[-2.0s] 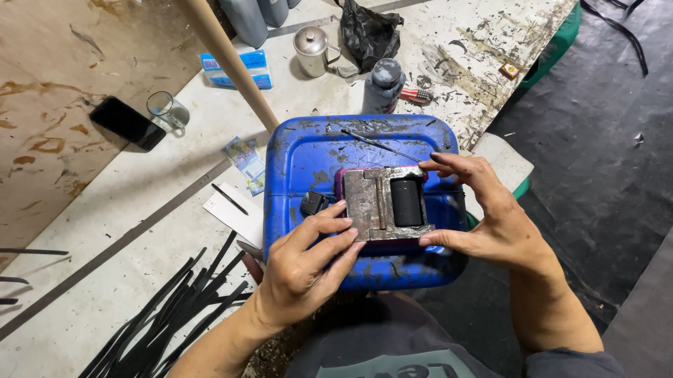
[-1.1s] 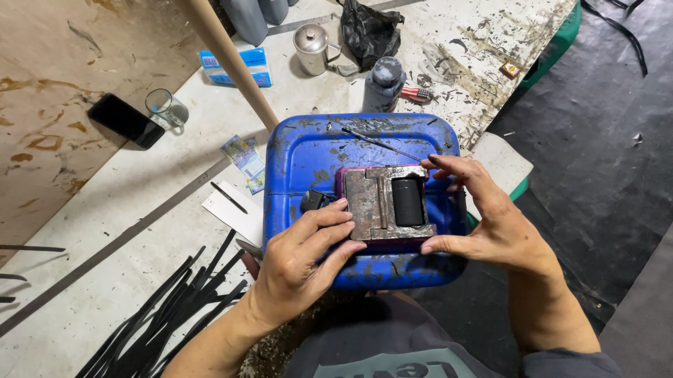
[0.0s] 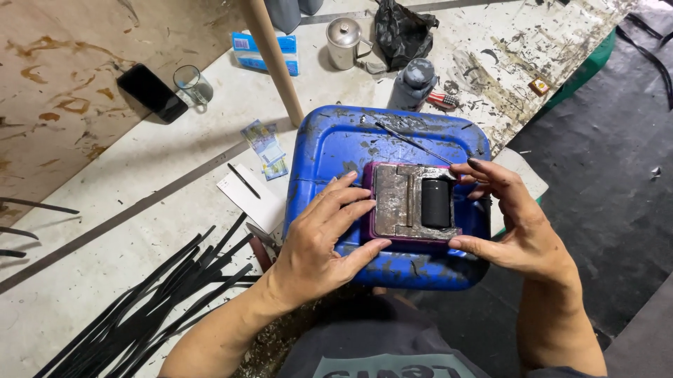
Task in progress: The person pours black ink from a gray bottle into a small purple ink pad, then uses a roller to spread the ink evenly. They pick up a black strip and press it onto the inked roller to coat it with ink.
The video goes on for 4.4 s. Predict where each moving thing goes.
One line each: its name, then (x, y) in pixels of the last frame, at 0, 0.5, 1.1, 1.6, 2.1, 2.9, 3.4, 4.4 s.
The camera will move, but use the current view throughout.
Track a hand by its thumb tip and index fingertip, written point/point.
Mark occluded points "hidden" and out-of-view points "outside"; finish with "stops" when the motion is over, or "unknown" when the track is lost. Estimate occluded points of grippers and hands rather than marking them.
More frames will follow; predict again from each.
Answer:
left hand: (390, 241)/(374, 205) (388, 242)/(374, 204) (389, 241)/(376, 203) (389, 242)/(368, 194) (388, 243)/(373, 197) (386, 241)/(383, 166) (385, 240)/(373, 157) (389, 239)/(371, 201)

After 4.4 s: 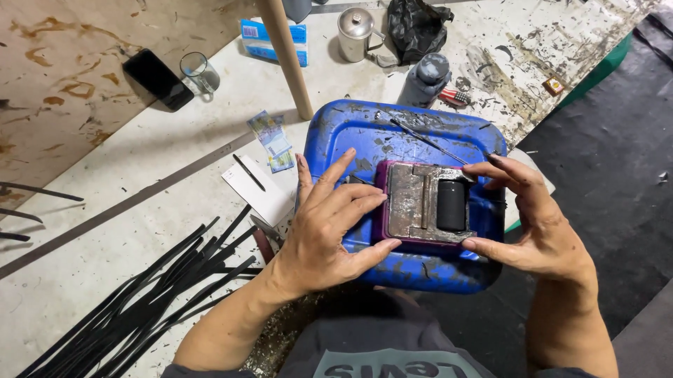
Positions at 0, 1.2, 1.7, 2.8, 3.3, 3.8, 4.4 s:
left hand: (400, 242)/(384, 203) (400, 247)/(381, 189) (396, 249)/(386, 153) (395, 243)/(387, 141) (397, 244)/(391, 141) stops

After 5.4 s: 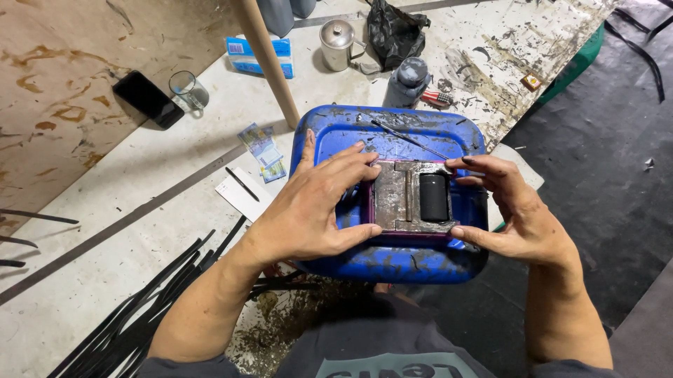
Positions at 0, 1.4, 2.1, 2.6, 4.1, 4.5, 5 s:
left hand: (378, 234)/(376, 176) (400, 210)/(412, 184) (424, 204)/(436, 184) (426, 203)/(438, 180) (443, 207)/(454, 188) (424, 221)/(437, 202) (395, 250)/(398, 225)
right hand: (456, 233)/(469, 161) (481, 198)/(493, 196) (479, 190)/(476, 183) (479, 207)/(470, 200) (435, 332)/(453, 328) (406, 290)/(407, 303) (363, 314)/(376, 314)

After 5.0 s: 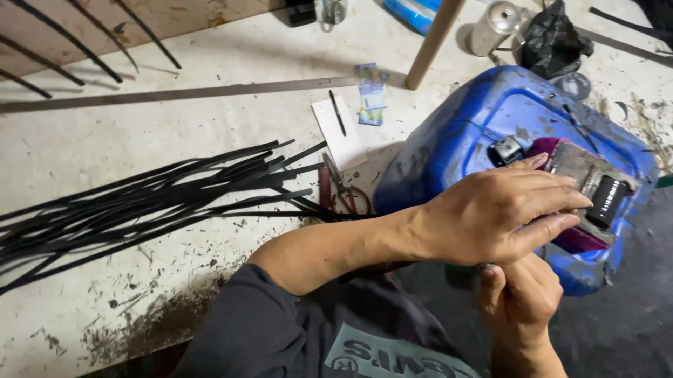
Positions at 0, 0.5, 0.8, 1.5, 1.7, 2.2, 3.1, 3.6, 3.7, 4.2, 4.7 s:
long black strip: hidden hidden hidden hidden hidden (238, 164) (533, 231) (594, 241) (613, 244) outside outside
left hand: (567, 225)/(586, 204) (381, 162)/(389, 152) (320, 132)/(324, 119) (324, 133)/(326, 119) (323, 131)/(325, 118) (332, 136)/(335, 120) (537, 235)/(543, 238) (601, 251)/(599, 249) (619, 249)/(616, 249) outside outside
right hand: (497, 267)/(487, 276) (365, 212)/(365, 207) (321, 181)/(333, 195) (266, 175)/(261, 164) (267, 174)/(268, 171) (303, 172)/(314, 172) (560, 214)/(535, 225) (622, 263)/(584, 233) (603, 268)/(571, 235) (597, 258)/(580, 259) (629, 267)/(598, 261)

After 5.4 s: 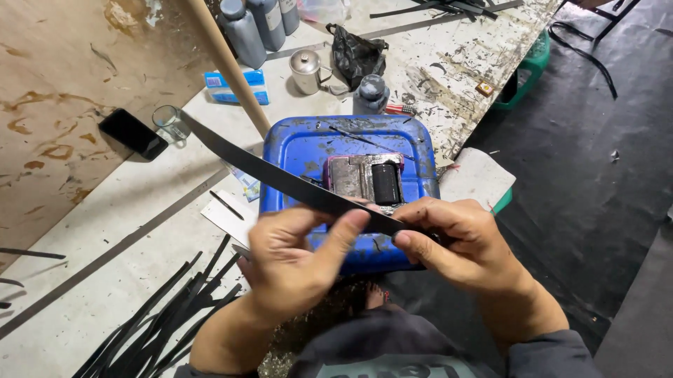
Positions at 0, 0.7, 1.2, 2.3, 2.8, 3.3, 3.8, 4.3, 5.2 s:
long black strip: (336, 206) (356, 218) (352, 203) (355, 175) (266, 149) (276, 147) (281, 148) (281, 155) (272, 175)
left hand: (363, 219)/(359, 221) (316, 258)/(278, 288) (366, 221)/(363, 199) (355, 176)/(334, 178) (367, 162)/(361, 175) (382, 165)/(376, 178) (389, 164)/(385, 181) (388, 169)/(388, 183) (368, 173)/(373, 182)
right hand: (399, 239)/(393, 229) (391, 235)/(393, 223) (377, 208)/(372, 194) (378, 176)/(377, 171) (391, 170)/(391, 175) (401, 168)/(409, 178) (407, 167)/(409, 179) (404, 166)/(413, 181) (393, 168)/(400, 174)

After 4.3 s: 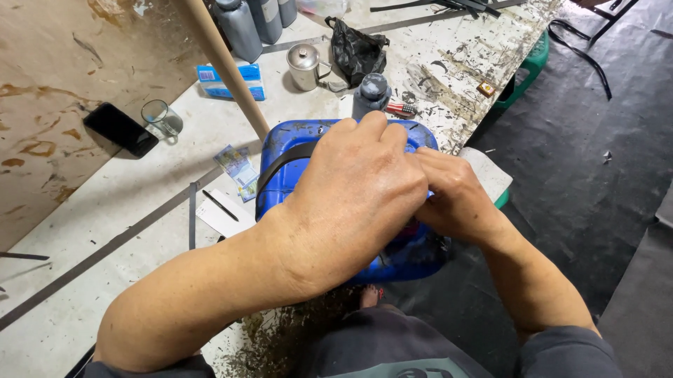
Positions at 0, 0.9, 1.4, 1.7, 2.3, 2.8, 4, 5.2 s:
long black strip: (278, 163) (267, 185) (257, 196) (364, 186) (351, 191) (354, 194) (356, 195) (268, 214)
left hand: (391, 181)/(391, 196) (371, 185)/(376, 195) (347, 194)/(356, 200) (354, 187)/(336, 197) (335, 198)/(332, 192) (338, 200)/(333, 195) (342, 200)/(341, 194) (374, 197)/(370, 196)
right hand: (407, 176)/(416, 192) (396, 178)/(403, 184) (388, 186)/(387, 182) (382, 187)/(382, 183) (375, 189)/(378, 185) (379, 191)/(383, 190) (387, 188)/(393, 192) (401, 188)/(408, 193)

